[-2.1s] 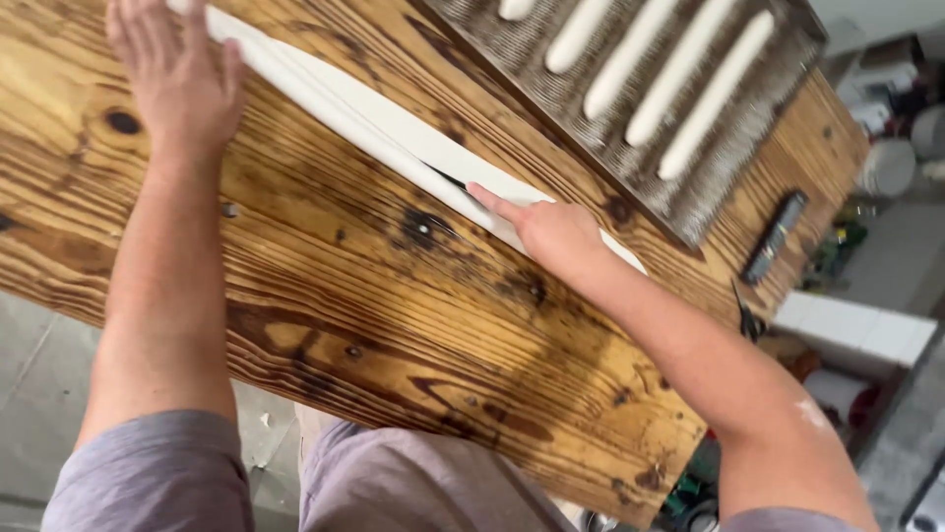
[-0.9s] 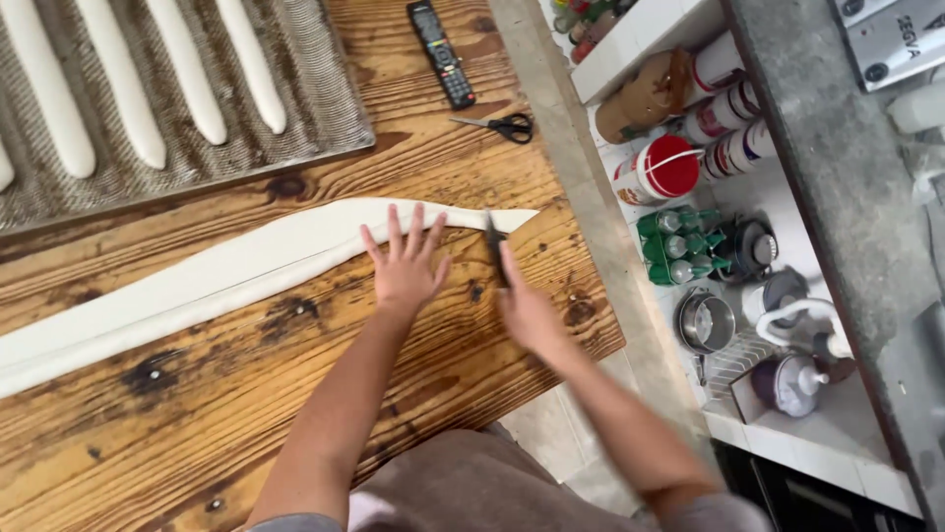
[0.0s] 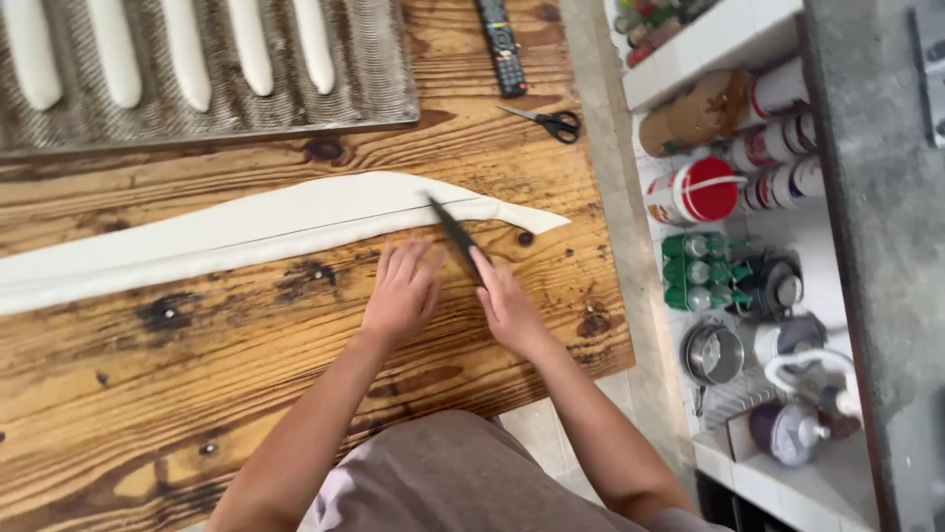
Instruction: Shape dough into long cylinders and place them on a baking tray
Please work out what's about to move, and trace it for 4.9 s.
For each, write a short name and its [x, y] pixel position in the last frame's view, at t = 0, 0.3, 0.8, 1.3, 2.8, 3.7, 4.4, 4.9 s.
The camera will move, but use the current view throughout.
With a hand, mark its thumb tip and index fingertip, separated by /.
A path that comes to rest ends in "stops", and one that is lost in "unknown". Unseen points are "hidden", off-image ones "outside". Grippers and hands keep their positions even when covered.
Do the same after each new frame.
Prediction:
black kitchen knife: [467, 248] [406, 219] [406, 213] [250, 323] [114, 276] outside [320, 362] [308, 347]
long dough cylinder: [89, 288] [89, 288] [89, 288] [89, 288] [89, 288] [89, 288] [72, 294] [49, 333]
left hand: [438, 288]/[443, 254] [348, 305]/[352, 294] [304, 242]/[238, 211] [122, 364]/[100, 342] outside outside outside outside
right hand: [475, 284]/[468, 247] [425, 234]/[409, 217] [424, 231]/[405, 215] [222, 367]/[212, 303] [58, 317]/[25, 296] outside [186, 373]/[163, 337] [72, 350]/[76, 332]

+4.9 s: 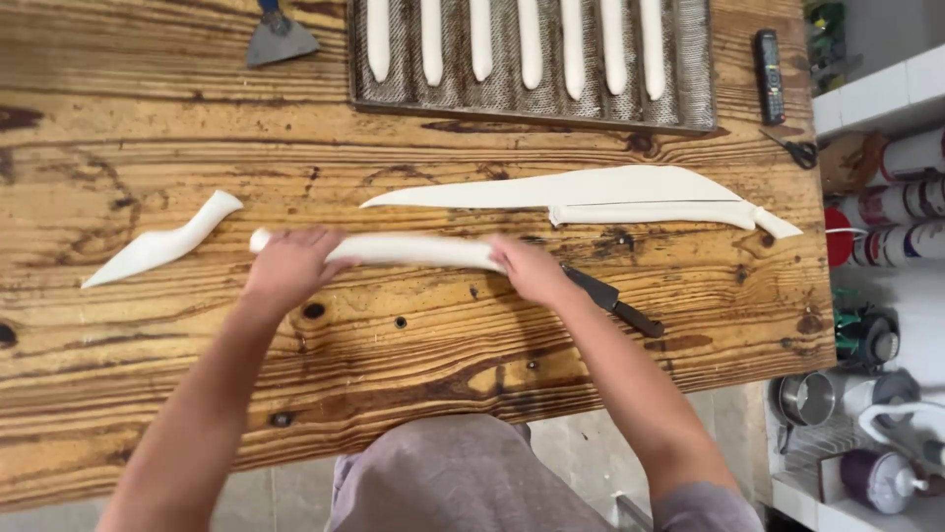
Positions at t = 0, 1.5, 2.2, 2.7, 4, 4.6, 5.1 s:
long dough cylinder: [413, 250] [400, 316] [393, 332] [386, 303] [398, 330] [413, 333] [410, 348]
left hand: [352, 264]/[342, 238] [343, 356]/[337, 312] [338, 376]/[324, 330] [322, 320]/[305, 274] [312, 282]/[328, 256] [319, 298]/[343, 278] [326, 365]/[345, 316]
right hand: [494, 258]/[484, 246] [462, 336]/[459, 302] [477, 347]/[477, 315] [479, 310]/[487, 273] [495, 268]/[466, 248] [520, 281]/[492, 269] [508, 314]/[482, 299]

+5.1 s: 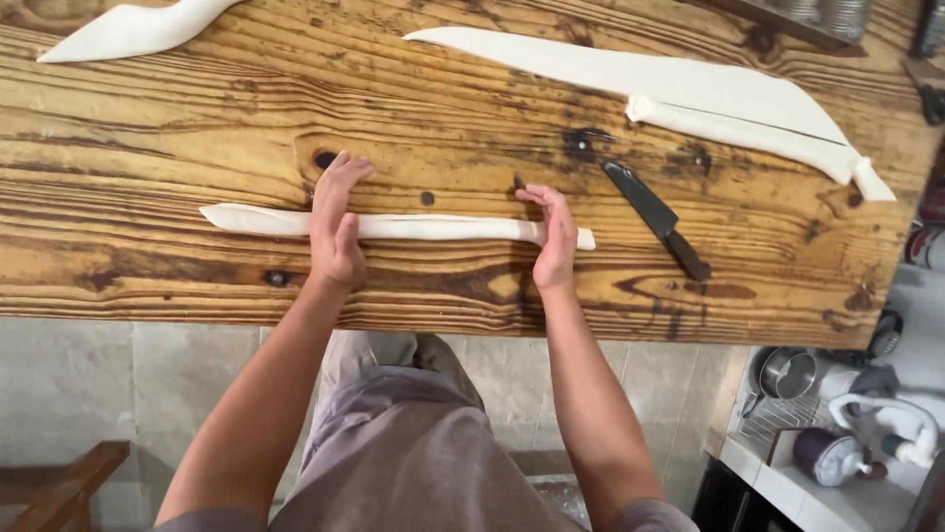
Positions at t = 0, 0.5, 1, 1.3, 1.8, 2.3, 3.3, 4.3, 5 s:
long dough cylinder: [440, 228] [441, 191] [452, 236] [453, 234] [451, 198] [446, 231] [446, 239] [455, 222] [484, 229]
left hand: [345, 219]/[372, 169] [354, 131]/[372, 73] [366, 197]/[382, 154] [371, 241]/[381, 185] [362, 155]/[377, 116] [362, 234]/[366, 180] [368, 217]/[376, 165] [416, 243]/[408, 191] [478, 218]/[475, 170]
right hand: [561, 211]/[531, 191] [549, 180]/[543, 143] [560, 204]/[543, 169] [548, 225]/[532, 191] [537, 174]/[540, 132] [557, 219]/[554, 177] [548, 203]/[555, 156] [510, 246]/[518, 208] [499, 229]/[498, 187]

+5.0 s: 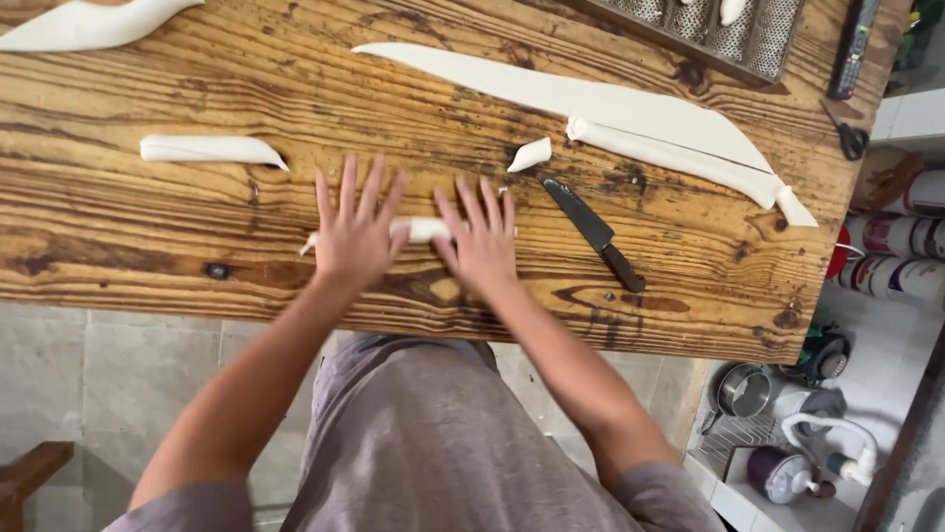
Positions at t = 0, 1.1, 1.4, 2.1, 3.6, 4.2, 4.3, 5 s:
long dough cylinder: [418, 231] [414, 274] [420, 245] [413, 244] [381, 196] [427, 237] [438, 233] [508, 240]
left hand: [410, 219]/[408, 173] [365, 318]/[342, 278] [381, 248]/[355, 200] [402, 256]/[405, 224] [407, 223]/[410, 176] [372, 266]/[379, 246] [384, 280]/[387, 254] [492, 292]/[489, 273]
right hand: [434, 232]/[435, 191] [479, 297]/[488, 263] [471, 249]/[478, 198] [450, 259]/[446, 220] [426, 219]/[426, 175] [464, 260]/[467, 233] [471, 249]/[500, 202] [568, 208]/[532, 202]

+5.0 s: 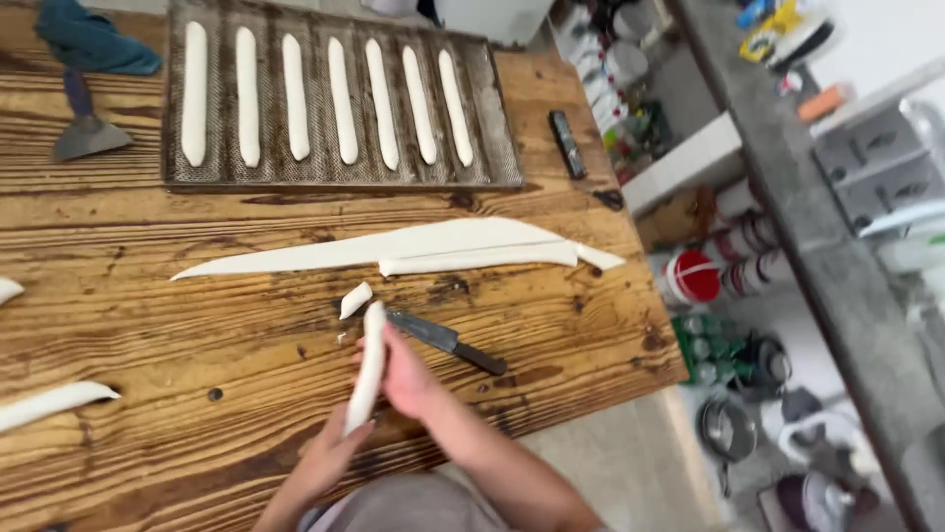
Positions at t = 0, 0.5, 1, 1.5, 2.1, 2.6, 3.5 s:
long dough cylinder: [369, 369] [486, 303] [507, 177] [490, 116] [493, 120] [486, 106] [486, 106]
left hand: [368, 423]/[365, 407] [487, 320]/[485, 323] [525, 182]/[512, 188] [498, 101]/[483, 97] [497, 109]/[488, 107] [488, 305]/[486, 288] unknown
right hand: [384, 319]/[359, 326] [521, 234]/[505, 234] [530, 104]/[509, 117] [523, 89]/[506, 91] [527, 97]/[504, 101] [554, 275]/[541, 269] [372, 288]/[348, 271]

